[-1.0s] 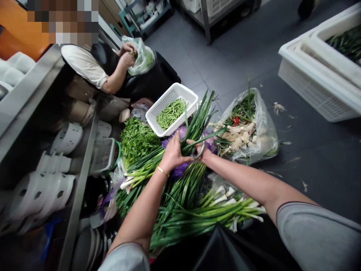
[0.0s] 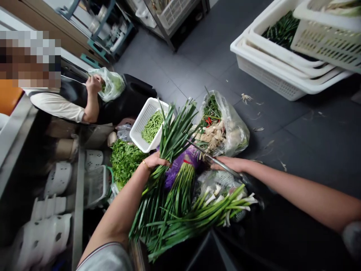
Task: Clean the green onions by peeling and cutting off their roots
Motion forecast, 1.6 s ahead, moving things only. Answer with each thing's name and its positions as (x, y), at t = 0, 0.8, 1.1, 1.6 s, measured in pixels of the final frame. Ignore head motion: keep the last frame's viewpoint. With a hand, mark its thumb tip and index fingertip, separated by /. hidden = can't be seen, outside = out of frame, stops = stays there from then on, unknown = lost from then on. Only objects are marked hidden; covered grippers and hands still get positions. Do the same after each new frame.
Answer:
scissors with red and grey handles: (213, 159) (223, 159) (220, 154) (223, 155)
bunch of green onions: (158, 162) (168, 164) stops
left hand: (169, 166)/(170, 163) (179, 165)/(179, 161) (185, 165)/(185, 162) (185, 158)/(185, 157)
right hand: (211, 168)/(213, 167) (217, 166)/(221, 166) (212, 159)/(219, 163) (228, 166)/(231, 169)

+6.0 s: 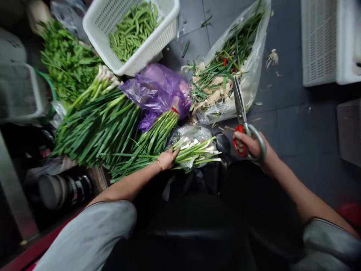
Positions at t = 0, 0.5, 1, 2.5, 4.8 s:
scissors with red and grey handles: (244, 124) (227, 127) (201, 140) (211, 135) hidden
bunch of green onions: (165, 160) (149, 143) (155, 134) (156, 121) (173, 102)
left hand: (171, 163)/(178, 148) (155, 156)/(158, 145) (165, 139)/(155, 128) (170, 116)/(172, 109) (165, 155)/(160, 158)
right hand: (234, 131)/(238, 138) (219, 135)/(224, 138) (201, 141)/(206, 139) (174, 88)/(175, 85) (169, 75)/(175, 80)

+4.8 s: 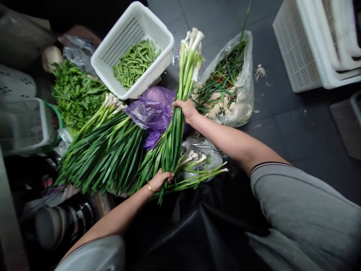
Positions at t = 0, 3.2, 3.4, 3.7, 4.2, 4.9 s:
scissors with red and grey handles: hidden (106, 177) (100, 179) (102, 178) (89, 176) (94, 176)
bunch of green onions: (177, 120) (34, 161) (34, 160) (36, 158) (42, 158) (44, 157)
left hand: (173, 173)/(169, 177) (37, 199)/(34, 200) (38, 197)/(35, 199) (37, 196)/(39, 196) (43, 195)/(44, 197) (48, 194)/(43, 199)
right hand: (172, 98)/(177, 102) (103, 199)/(103, 195) (97, 199)/(98, 194) (98, 196)/(99, 193) (82, 191)/(86, 190) (89, 191)/(91, 193)

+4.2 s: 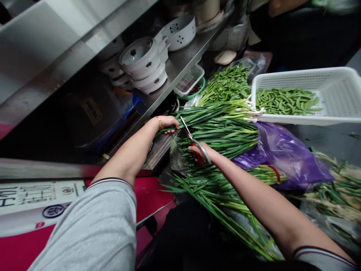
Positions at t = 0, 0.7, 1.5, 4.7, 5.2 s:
scissors with red and grey handles: (193, 142) (195, 146) (203, 150) hidden hidden
bunch of green onions: (208, 114) (207, 114) (205, 110) (206, 102) (206, 102)
clear plastic bag of vegetable scraps: (337, 199) (337, 199) (337, 199) hidden outside
left hand: (179, 130)/(177, 132) (177, 131)/(173, 131) (170, 118)/(169, 120) (345, 200)/(324, 191) (239, 232)/(246, 226)
right hand: (189, 150)/(192, 152) (195, 156)/(197, 160) (200, 159)/(203, 163) unknown

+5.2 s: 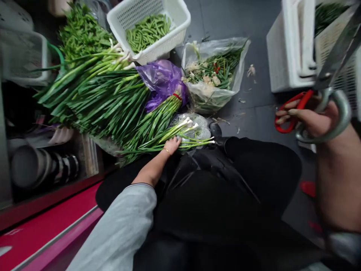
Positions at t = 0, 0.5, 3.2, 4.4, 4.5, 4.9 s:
scissors with red and grey handles: (320, 90) (264, 111) (238, 130) (243, 108) (271, 102) (238, 102)
bunch of green onions: (166, 143) (127, 146) (162, 140) outside (81, 108) (144, 129)
left hand: (176, 144)/(180, 138) (135, 143)/(139, 138) (182, 136)/(176, 125) (12, 21)/(7, 25) (159, 104)/(159, 97) (178, 126)/(179, 124)
right hand: (284, 110)/(288, 108) (244, 127)/(247, 124) (238, 138)/(243, 138) (238, 123)/(243, 120) (250, 117)/(252, 115) (230, 113)/(234, 111)

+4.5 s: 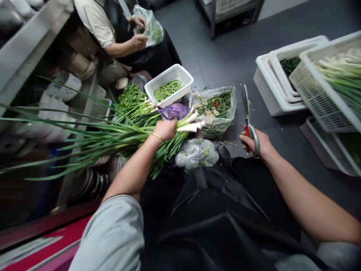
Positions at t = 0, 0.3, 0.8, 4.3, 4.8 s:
scissors with red and grey handles: (248, 124) (228, 126) (232, 108) hidden outside
bunch of green onions: (127, 135) (160, 149) (160, 158) (83, 170) (164, 145)
left hand: (170, 131)/(170, 127) (185, 147)/(186, 145) (184, 153)/(185, 148) unknown
right hand: (236, 136)/(240, 134) (223, 134)/(227, 132) (215, 120)/(216, 118) unknown

